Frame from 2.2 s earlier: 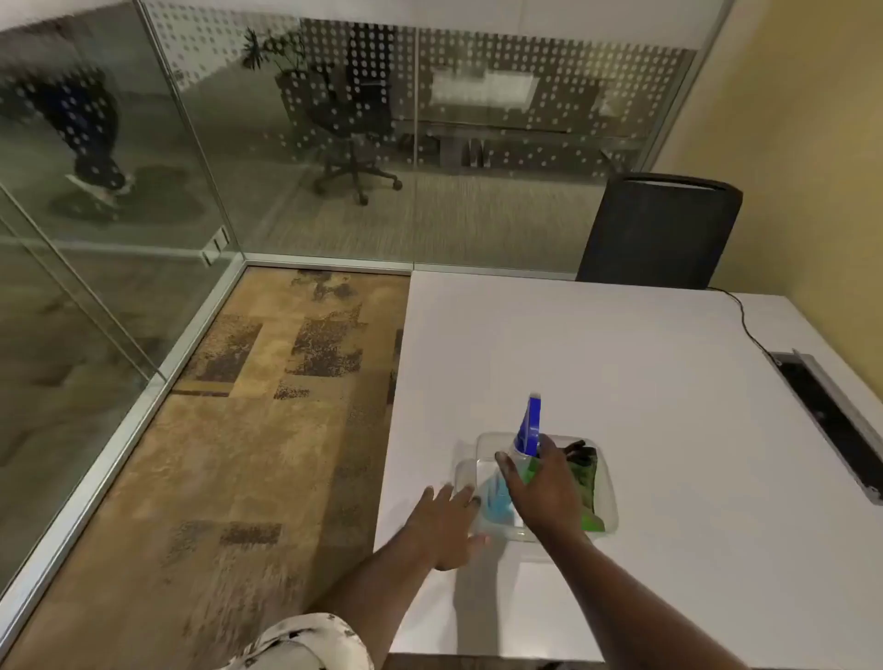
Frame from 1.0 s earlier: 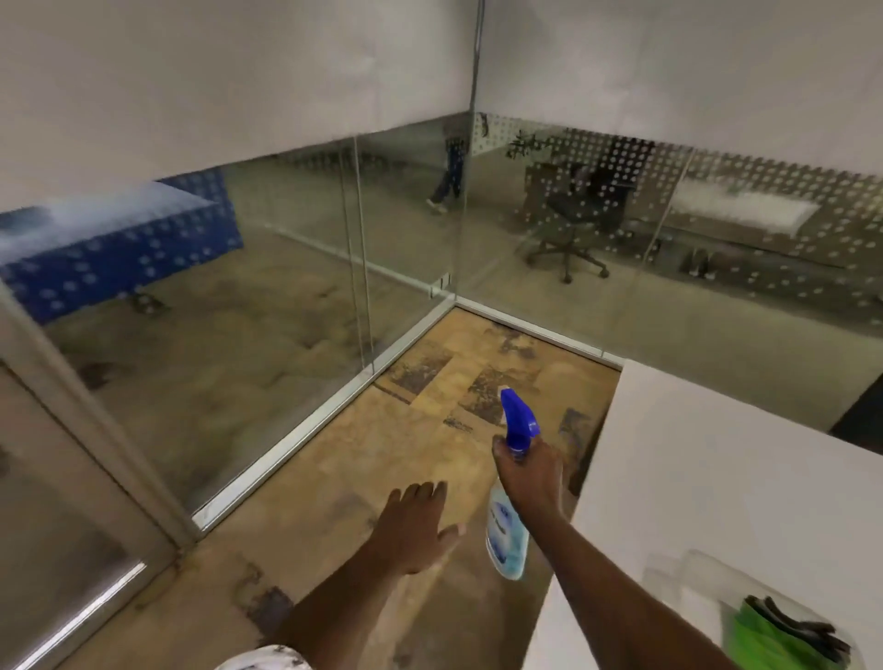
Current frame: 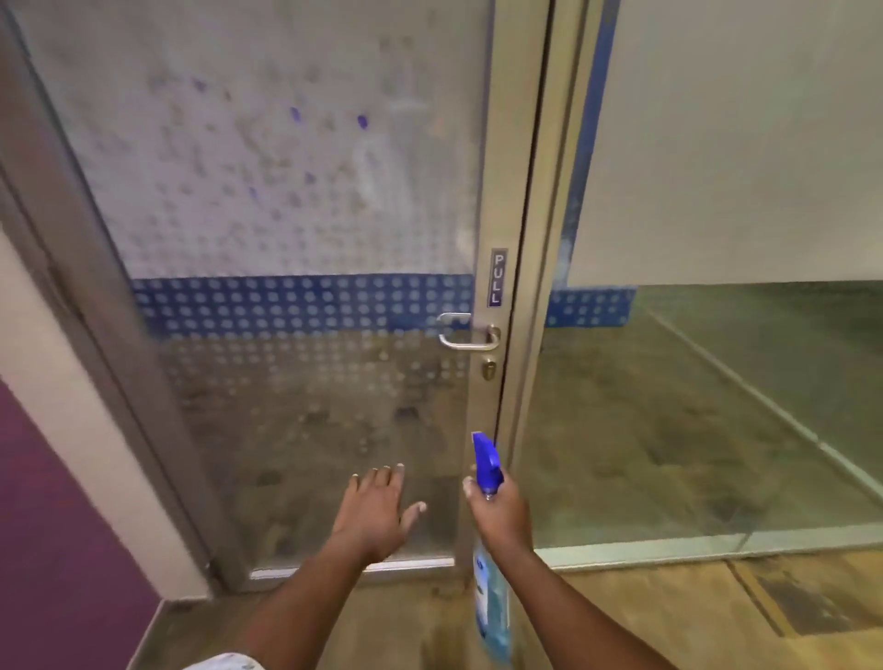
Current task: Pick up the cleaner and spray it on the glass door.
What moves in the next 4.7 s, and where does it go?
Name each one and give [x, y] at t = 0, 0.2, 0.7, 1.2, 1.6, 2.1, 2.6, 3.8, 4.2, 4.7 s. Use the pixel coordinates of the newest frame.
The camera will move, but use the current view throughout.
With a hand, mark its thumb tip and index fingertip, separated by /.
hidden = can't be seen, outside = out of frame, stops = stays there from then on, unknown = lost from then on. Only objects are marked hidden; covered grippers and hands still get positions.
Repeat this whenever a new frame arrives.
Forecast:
spray bottle with blue nozzle: [490, 550] [431, 465] [337, 181] [248, 132] [364, 153] [341, 228] [409, 263] [512, 485] outside outside
left hand: [422, 498]/[399, 460] [373, 421]/[346, 390] [262, 212]/[233, 182] [205, 152]/[173, 120] [221, 181]/[194, 150] [250, 210]/[224, 180] [285, 247]/[257, 221] [490, 461]/[472, 399] outside/[788, 663] outside
right hand: [467, 480]/[470, 477] [405, 409]/[410, 400] [300, 92]/[314, 112] [181, 35]/[205, 67] [353, 57]/[367, 83] [302, 154]/[312, 171] [397, 180]/[405, 205] [498, 398]/[506, 418] [755, 589]/[751, 612] outside

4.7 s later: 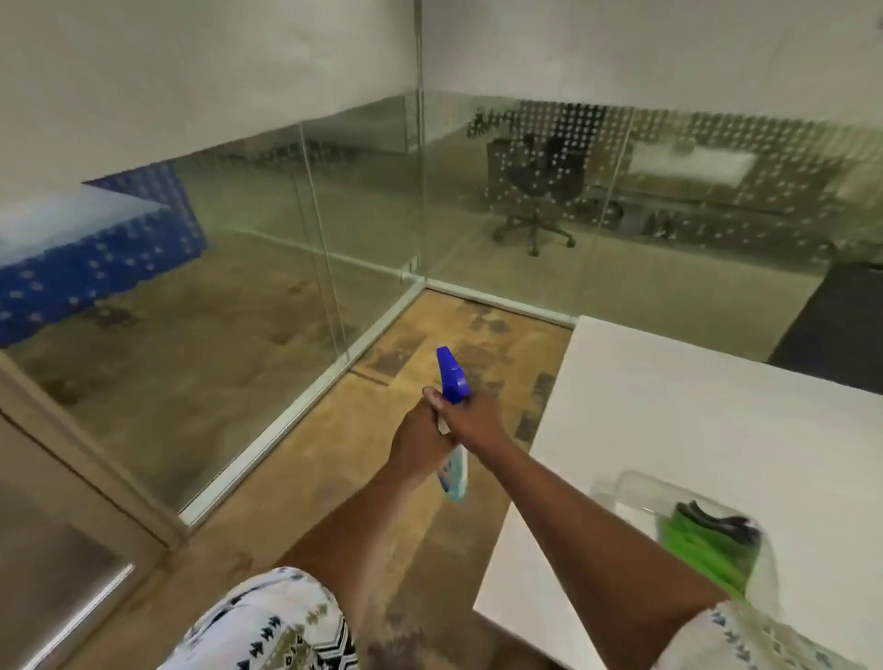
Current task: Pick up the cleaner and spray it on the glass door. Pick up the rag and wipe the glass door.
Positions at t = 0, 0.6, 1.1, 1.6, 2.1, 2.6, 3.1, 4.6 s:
spray bottle with blue nozzle: [453, 426] [578, 475] [580, 481] [578, 482] [574, 482] [579, 485] [579, 485] hidden
green rag with black trim: [709, 547] [709, 547] [714, 543] [707, 547] [677, 514] [655, 406] [460, 352] outside
left hand: [455, 432]/[451, 414] [607, 484]/[588, 467] [608, 489]/[592, 469] [601, 499]/[581, 469] [598, 499]/[576, 473] [566, 470]/[547, 432] [493, 398]/[470, 360] outside
right hand: [425, 386]/[445, 405] [641, 515]/[654, 525] [656, 553]/[696, 551] [679, 549]/[701, 535] [687, 517]/[688, 514] [681, 408]/[676, 389] [471, 352]/[462, 320] outside

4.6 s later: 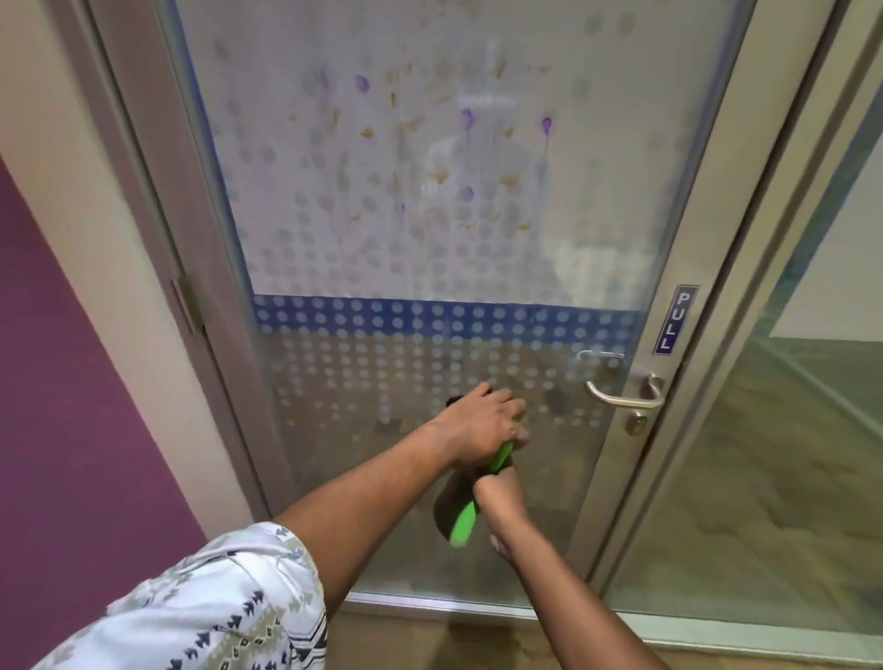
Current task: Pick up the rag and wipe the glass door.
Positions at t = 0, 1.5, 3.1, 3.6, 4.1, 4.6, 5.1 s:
green rag with black trim: [472, 486] [380, 337] [434, 307] [331, 265] [276, 141] [275, 206] outside
left hand: [514, 439]/[513, 445] [301, 306]/[300, 272] [273, 271]/[261, 224] [268, 266]/[262, 224] [235, 231]/[230, 196] [183, 106]/[162, 50] [169, 112]/[151, 52]
right hand: [469, 480]/[470, 465] [347, 323]/[393, 341] [406, 296]/[462, 317] [343, 326]/[329, 263] [274, 191]/[259, 125] [286, 217]/[264, 199] outside

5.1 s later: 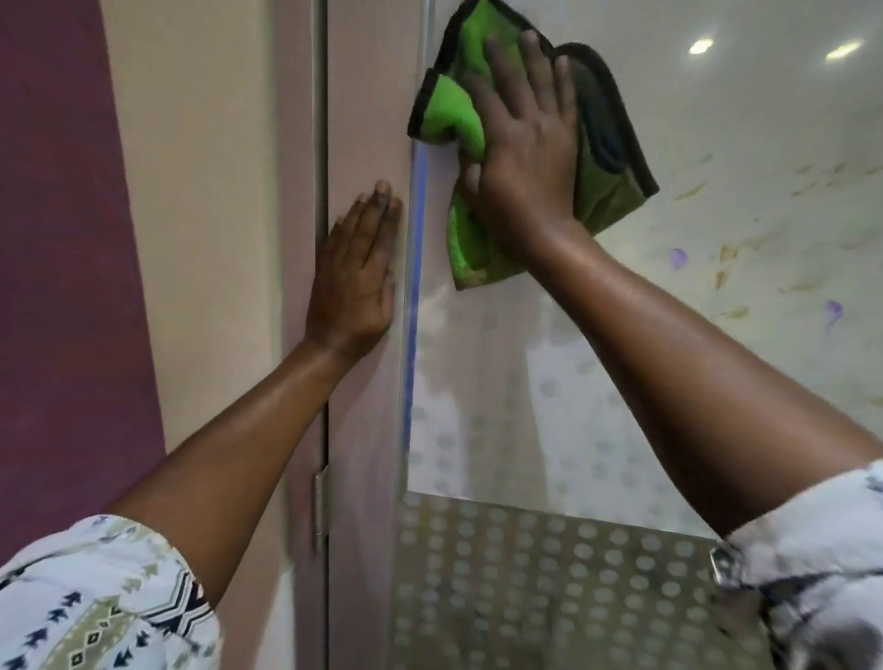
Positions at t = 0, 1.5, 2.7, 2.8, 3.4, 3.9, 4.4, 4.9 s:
green rag with black trim: [524, 145] [562, 447] [848, 172] [741, 222] outside [810, 322] [693, 411] outside
left hand: [382, 267]/[388, 201] [374, 266]/[384, 199] [577, 238]/[573, 176] [574, 237]/[574, 175] stops
right hand: [471, 144]/[468, 73] [547, 440]/[512, 421] [777, 178]/[808, 79] [687, 243]/[688, 151] [845, 122]/[858, 46] [774, 331]/[739, 270] [654, 429]/[634, 363] [882, 142]/[877, 64]

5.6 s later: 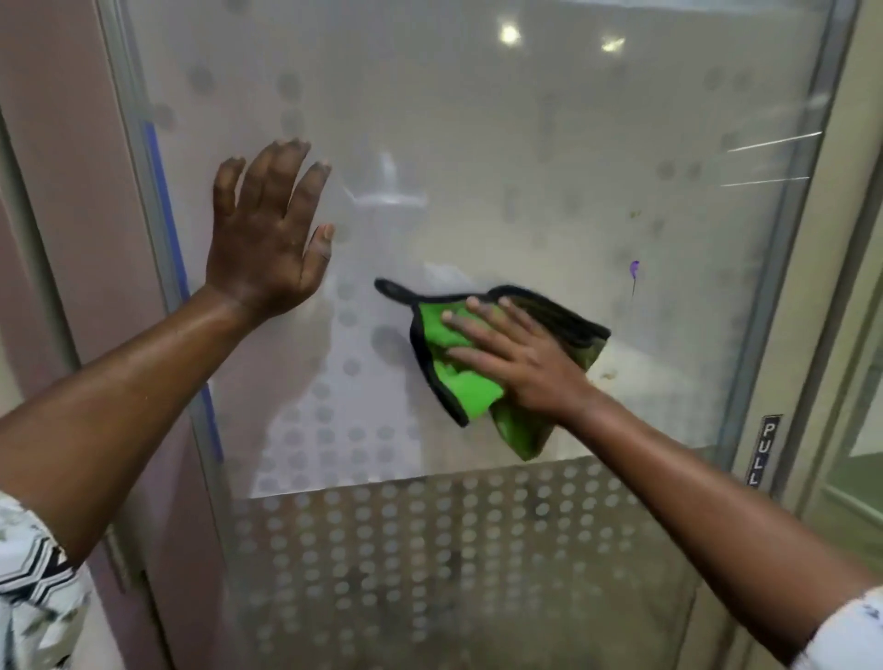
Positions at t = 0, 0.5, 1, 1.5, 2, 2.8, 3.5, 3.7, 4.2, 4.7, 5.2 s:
green rag with black trim: [508, 362] [601, 368] [609, 340] [701, 244] [533, 163] [758, 207] [683, 445] [664, 413] [611, 324] [674, 137] [482, 105]
left hand: [324, 221]/[312, 157] [325, 224]/[311, 159] [328, 223]/[314, 158] [324, 224]/[310, 160] [326, 222]/[311, 157] [323, 224]/[311, 160] [326, 225]/[311, 159] [328, 225]/[312, 160] [324, 222]/[312, 156] [327, 219]/[311, 157] [247, 205]/[226, 138]
right hand: [493, 351]/[456, 335] [566, 362]/[634, 321] [576, 307]/[646, 288] [662, 228]/[730, 176] [458, 155]/[509, 74] [743, 191]/[792, 166] [687, 416]/[700, 426] unknown

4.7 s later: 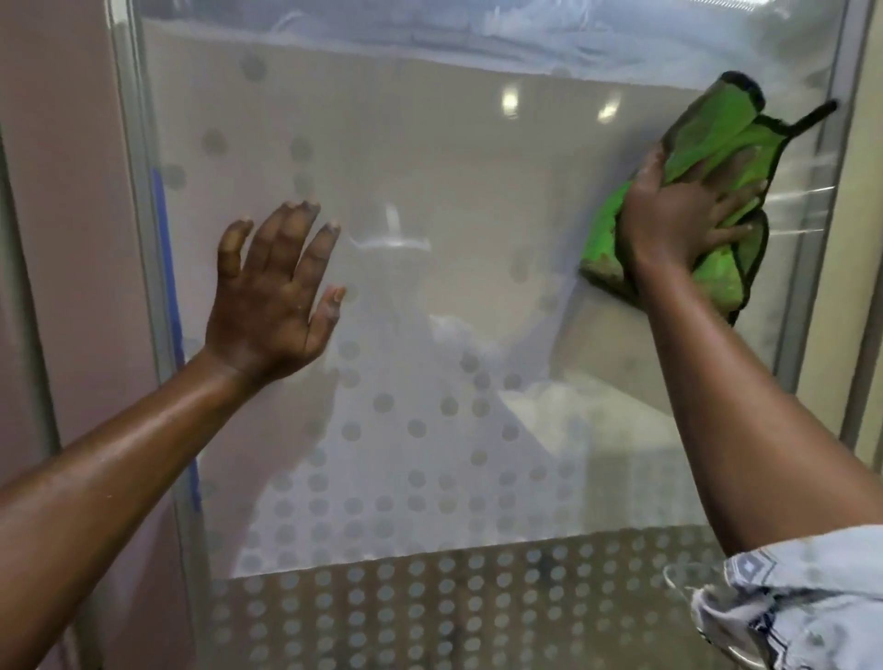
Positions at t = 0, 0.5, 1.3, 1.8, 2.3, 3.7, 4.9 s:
green rag with black trim: [687, 204] [497, 172] [292, 348] [274, 502] outside outside hidden
left hand: [336, 279]/[322, 218] [254, 266]/[237, 199] [133, 310]/[109, 243] [141, 459]/[122, 367] [155, 622]/[150, 539] outside outside
right hand: [658, 153]/[732, 155] [413, 166]/[466, 74] [227, 390]/[197, 321] [225, 568]/[188, 511] outside outside outside

